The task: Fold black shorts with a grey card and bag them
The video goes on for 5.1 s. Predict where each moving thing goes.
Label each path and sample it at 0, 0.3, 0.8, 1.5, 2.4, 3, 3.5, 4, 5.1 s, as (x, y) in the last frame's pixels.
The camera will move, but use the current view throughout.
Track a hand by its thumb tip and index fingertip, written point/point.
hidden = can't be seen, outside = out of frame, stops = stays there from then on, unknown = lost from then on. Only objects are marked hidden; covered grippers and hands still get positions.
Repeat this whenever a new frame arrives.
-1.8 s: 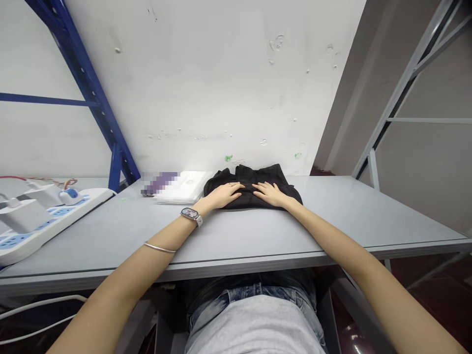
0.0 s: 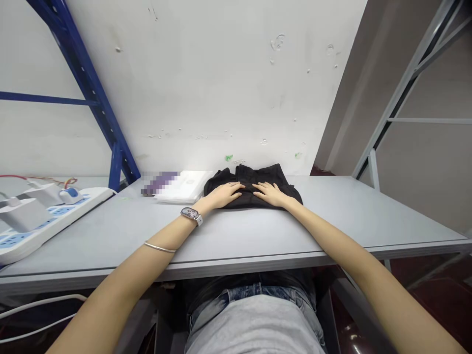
left hand: (242, 193)/(246, 188) (242, 193)/(246, 188) (242, 194)/(244, 188) (242, 194)/(245, 187) (241, 193)/(245, 188) (241, 193)/(245, 188) (241, 193)/(244, 188) (241, 193)/(243, 190) (211, 190)/(219, 189)

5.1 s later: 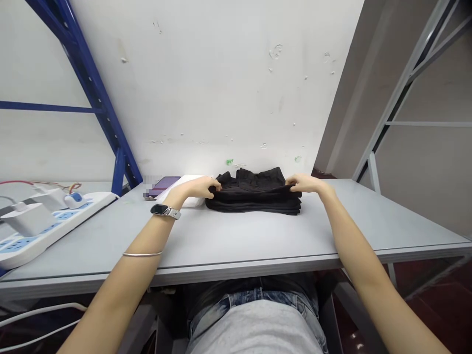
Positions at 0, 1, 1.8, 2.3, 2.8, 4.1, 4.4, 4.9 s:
black shorts: (252, 186) (253, 185) (248, 187) (246, 185) (265, 186) (255, 183) (250, 184) (259, 181)
right hand: (291, 191)/(287, 194) (292, 173)/(291, 175) (255, 180)/(254, 171) (248, 195)/(247, 187) (282, 167)/(276, 164) (248, 197)/(243, 190) (260, 178)/(256, 174) (277, 163)/(271, 169)

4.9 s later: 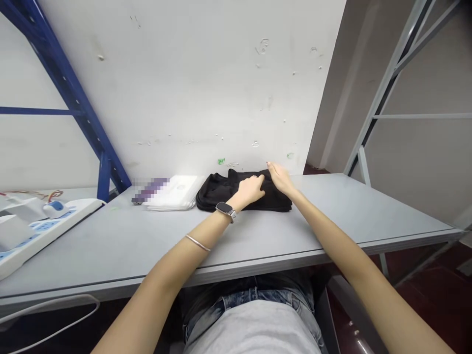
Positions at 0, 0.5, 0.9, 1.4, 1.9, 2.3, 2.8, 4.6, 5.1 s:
translucent plastic bag with grey card: (176, 192) (176, 192) (176, 192) (176, 194) (177, 194) (204, 192) (200, 193) (206, 187) (205, 190)
left hand: (262, 189)/(262, 182) (265, 192)/(260, 184) (248, 181)/(249, 175) (196, 191)/(191, 193) (194, 183)/(194, 185) (224, 188)/(227, 192) (223, 185)/(225, 189) (233, 187)/(237, 191) (233, 187)/(237, 190)
right hand: (269, 161)/(263, 167) (266, 164)/(262, 172) (250, 175)/(248, 173) (228, 204)/(235, 184) (229, 203)/(236, 183) (241, 184)/(241, 177) (231, 205)/(225, 192) (230, 193)/(230, 198) (233, 201)/(228, 191)

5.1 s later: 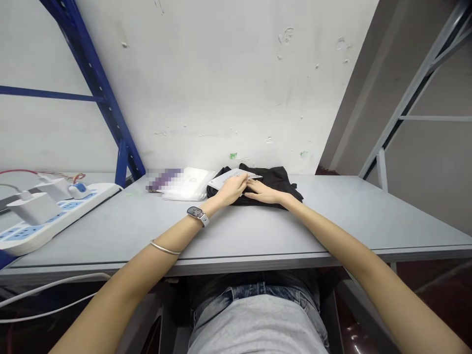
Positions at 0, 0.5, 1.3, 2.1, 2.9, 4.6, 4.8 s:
translucent plastic bag with grey card: (232, 179) (242, 179) (257, 180) (254, 180) (249, 186) (315, 183) (315, 182)
black shorts: (277, 184) (277, 184) (277, 184) (277, 184) (277, 184) (277, 184) (257, 184)
left hand: (246, 181)/(249, 185) (250, 182)/(256, 186) (244, 188)/(242, 193) (231, 185)/(228, 188) (256, 184)/(254, 176) (229, 198)/(234, 196) (221, 194)/(227, 195)
right hand: (244, 195)/(239, 185) (241, 186)/(239, 185) (248, 189)/(247, 190) (275, 182)/(276, 189) (253, 183)/(250, 175) (319, 181)/(325, 183) (320, 182)/(328, 180)

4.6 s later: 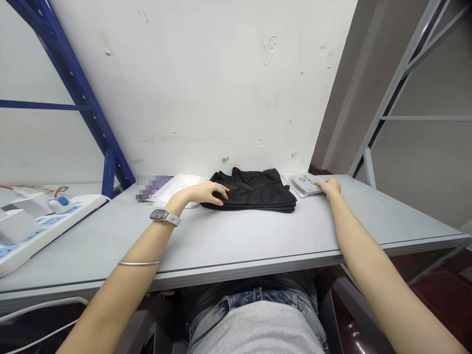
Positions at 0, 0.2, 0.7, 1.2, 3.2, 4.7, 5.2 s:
black shorts: (249, 189) (249, 189) (248, 187) (251, 177) (261, 184) (254, 183) (258, 185)
left hand: (223, 203)/(228, 201) (214, 200)/(220, 201) (216, 184)/(214, 189) (203, 184)/(202, 190) (257, 165)/(258, 174) (229, 187)/(228, 177) (234, 172)/(238, 161)
right hand: (311, 182)/(316, 184) (312, 183)/(319, 180) (271, 202)/(269, 199) (295, 167)/(291, 168) (275, 163)/(275, 160) (251, 194)/(248, 190) (272, 166)/(269, 164)

